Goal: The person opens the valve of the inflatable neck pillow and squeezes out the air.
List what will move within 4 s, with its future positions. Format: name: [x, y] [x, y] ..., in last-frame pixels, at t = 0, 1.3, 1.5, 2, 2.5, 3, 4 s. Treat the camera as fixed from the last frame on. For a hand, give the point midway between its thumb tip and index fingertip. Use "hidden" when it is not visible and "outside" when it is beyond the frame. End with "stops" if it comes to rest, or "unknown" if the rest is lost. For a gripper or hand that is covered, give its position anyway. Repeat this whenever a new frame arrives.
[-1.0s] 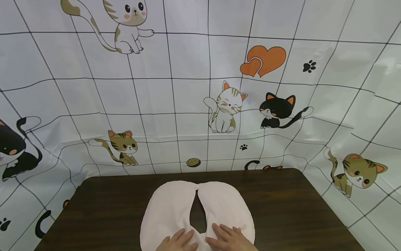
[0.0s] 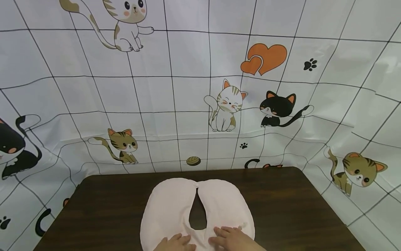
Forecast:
left hand: outside [188, 185] [189, 187] [191, 191] [189, 193] [189, 193] [184, 195]
right hand: [208, 250] [200, 184] [200, 186] [200, 190] [200, 192] [201, 192] [205, 201]

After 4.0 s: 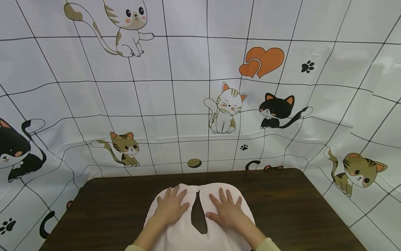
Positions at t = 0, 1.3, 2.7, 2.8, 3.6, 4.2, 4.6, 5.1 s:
left hand: [185, 196] [186, 199] [175, 207] [175, 207] [184, 223] [183, 237] [184, 240] [185, 247]

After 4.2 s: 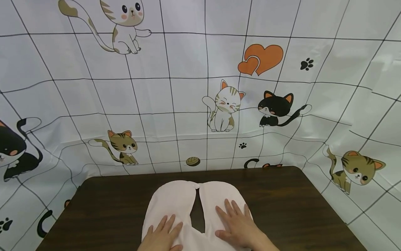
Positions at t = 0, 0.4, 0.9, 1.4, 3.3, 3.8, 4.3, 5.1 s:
left hand: [182, 236] [183, 239] [183, 246] [180, 244] unknown

